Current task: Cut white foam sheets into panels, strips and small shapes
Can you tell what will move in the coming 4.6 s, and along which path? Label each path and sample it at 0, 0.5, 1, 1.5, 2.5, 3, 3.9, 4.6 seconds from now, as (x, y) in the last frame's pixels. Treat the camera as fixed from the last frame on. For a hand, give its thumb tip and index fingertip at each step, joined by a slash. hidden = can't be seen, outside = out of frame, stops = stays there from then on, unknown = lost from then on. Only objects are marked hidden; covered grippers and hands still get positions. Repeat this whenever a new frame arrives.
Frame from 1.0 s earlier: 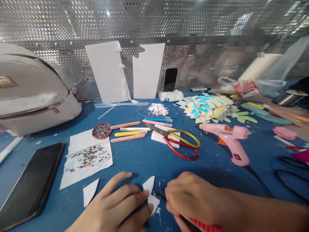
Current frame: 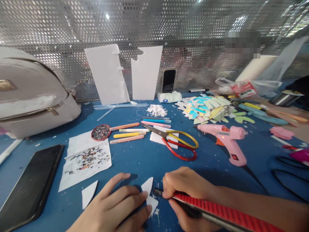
red utility knife: (220, 213) (224, 213) (217, 220) (233, 211) (232, 200) (228, 195) (230, 202) (230, 203)
bow-shaped white foam cutout: (150, 196) (150, 195) (151, 195) (150, 194) (144, 188) stops
left hand: (148, 221)/(152, 207) (146, 221)/(155, 206) (149, 218)/(157, 208) (148, 218)/(156, 208) (140, 217)/(147, 203) (136, 204)/(143, 195) (143, 226)/(146, 205) (143, 227)/(146, 206)
right hand: (173, 201)/(170, 202) (175, 202)/(173, 202) (176, 204)/(174, 208) (173, 193)/(170, 192) (169, 191)/(170, 191) (170, 190)/(171, 192) (171, 194)/(169, 194) (171, 196)/(169, 196)

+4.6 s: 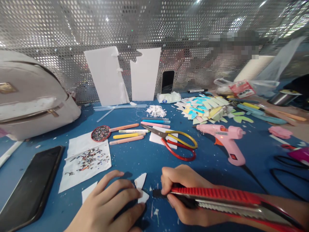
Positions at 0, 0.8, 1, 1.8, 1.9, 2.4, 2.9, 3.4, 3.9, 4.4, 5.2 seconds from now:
red utility knife: (227, 202) (228, 212) (226, 196) (223, 173) (220, 171) (218, 169) (220, 168) (221, 164) (226, 168) (222, 168) (220, 168)
bow-shaped white foam cutout: (141, 188) (142, 189) (143, 179) (146, 175) (146, 174) (144, 175) (144, 193) hidden hidden hidden hidden
left hand: (142, 227)/(145, 206) (141, 229)/(146, 206) (147, 212)/(150, 194) (149, 187)/(153, 199) (152, 196)/(155, 208) (156, 205)/(159, 215) (140, 180)/(144, 192) (153, 183)/(156, 193) (149, 181)/(155, 192) (150, 188)/(154, 200) (148, 195)/(152, 206)
right hand: (170, 196)/(168, 196) (171, 198)/(169, 196) (167, 186)/(169, 185) (171, 163)/(175, 169) (171, 162)/(176, 169) (167, 164)/(175, 167) (170, 162)/(175, 167) (174, 155)/(178, 163) (172, 160)/(179, 166) stops

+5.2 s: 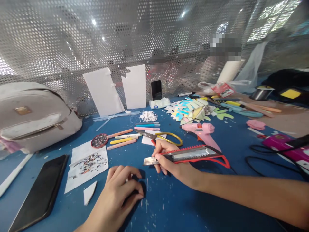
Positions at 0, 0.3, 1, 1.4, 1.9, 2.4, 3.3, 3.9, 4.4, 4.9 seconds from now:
red utility knife: (187, 155) (188, 155) (189, 156) (202, 181) (207, 199) (205, 198) (192, 156) (192, 165) (190, 182) (168, 189)
bow-shaped white foam cutout: hidden hidden hidden (131, 184) (131, 184) (131, 184) (139, 190) (133, 195) (135, 190) (135, 191)
left hand: (138, 187)/(141, 195) (140, 189)/(143, 198) (142, 185)/(144, 193) (127, 140)/(128, 144) (155, 110)/(153, 107) (142, 123)/(147, 120) (123, 183)/(146, 178) (130, 185)/(145, 180) (131, 221)/(135, 194) (132, 206)/(136, 193)
right hand: (153, 155)/(158, 159) (152, 155)/(158, 159) (153, 156)/(159, 159) (158, 176)/(159, 174) (163, 194)/(161, 190) (161, 193)/(159, 189) (158, 149)/(161, 156) (153, 165)/(158, 166) (152, 179)/(151, 178) (153, 187)/(147, 185)

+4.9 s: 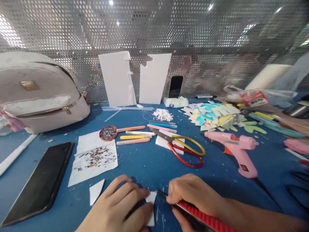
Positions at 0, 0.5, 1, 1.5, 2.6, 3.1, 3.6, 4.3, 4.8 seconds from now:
red utility knife: (203, 219) (198, 222) (191, 219) (190, 220) (211, 217) (194, 225) (191, 231) (196, 230) outside
left hand: (151, 228)/(151, 207) (149, 215)/(151, 210) (149, 213)/(152, 208) (146, 209)/(152, 205) (145, 212)/(151, 205) (146, 213)/(152, 206) (147, 214)/(153, 206) (149, 217)/(154, 207) (146, 215)/(153, 206)
right hand: (177, 207)/(172, 206) (176, 206)/(174, 211) (174, 208)/(169, 210) (176, 206)/(175, 217) (181, 207)/(176, 208) (179, 209)/(182, 224) (175, 215)/outside (184, 214)/(183, 229) (178, 215)/outside

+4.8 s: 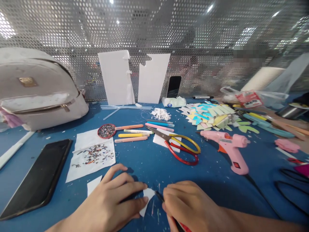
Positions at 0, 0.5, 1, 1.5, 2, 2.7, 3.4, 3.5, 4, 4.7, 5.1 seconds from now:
red utility knife: (181, 224) (192, 225) (193, 223) (197, 225) (219, 227) (191, 215) (190, 225) (192, 222) (162, 196) (264, 216) outside
bow-shaped white foam cutout: (147, 198) (146, 197) (145, 206) (146, 207) (146, 206) (151, 200) (152, 202) (151, 201) (151, 201) (154, 199) (150, 209)
tiny white foam scrap: hidden hidden hidden hidden hidden hidden hidden hidden hidden (165, 201) (160, 195)
left hand: (141, 208)/(149, 200) (139, 200)/(150, 197) (135, 196)/(150, 194) (149, 218)/(150, 193) (145, 213)/(151, 188) (145, 202)/(153, 200) (147, 206)/(154, 200) (147, 208)/(153, 201) (147, 206)/(152, 201) (163, 198)/(164, 198) (159, 187)/(161, 190)
right hand: (172, 208)/(176, 226) (173, 207)/(178, 222) (177, 205)/(174, 217) (176, 205)/(173, 215) (177, 201)/(180, 209) (174, 202)/(182, 214) (177, 214)/(186, 231) (176, 208)/(182, 223) (173, 213)/(182, 227) (190, 175)/(190, 178) outside

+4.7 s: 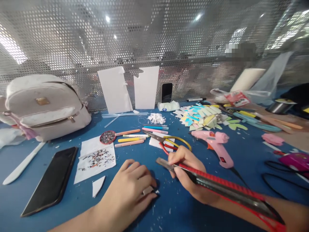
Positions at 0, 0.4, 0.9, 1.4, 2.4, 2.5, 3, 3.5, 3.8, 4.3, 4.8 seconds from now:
red utility knife: (222, 190) outside (164, 216) (166, 217) outside outside (164, 209) (162, 208) (160, 206) (157, 207) (160, 208)
bow-shaped white foam cutout: (148, 191) (145, 199) (145, 199) (145, 199) (142, 195) (143, 194) (140, 192) (128, 140) (131, 139) stops
left hand: (155, 189)/(156, 190) (154, 183)/(155, 185) (168, 114)/(166, 110) (138, 161)/(138, 160) (135, 200)/(148, 180) (136, 200)/(149, 181) (133, 196)/(144, 180) (126, 142)/(127, 136) (132, 136)/(134, 130) (162, 150)/(171, 136) (160, 146)/(173, 132)
right hand: (174, 167)/(174, 169) (194, 228)/(182, 220) outside outside outside/(174, 224) outside/(174, 222) outside/(174, 221) outside/(173, 224) (165, 223)/(172, 224) (163, 221)/(169, 219) (164, 227)/(172, 224)

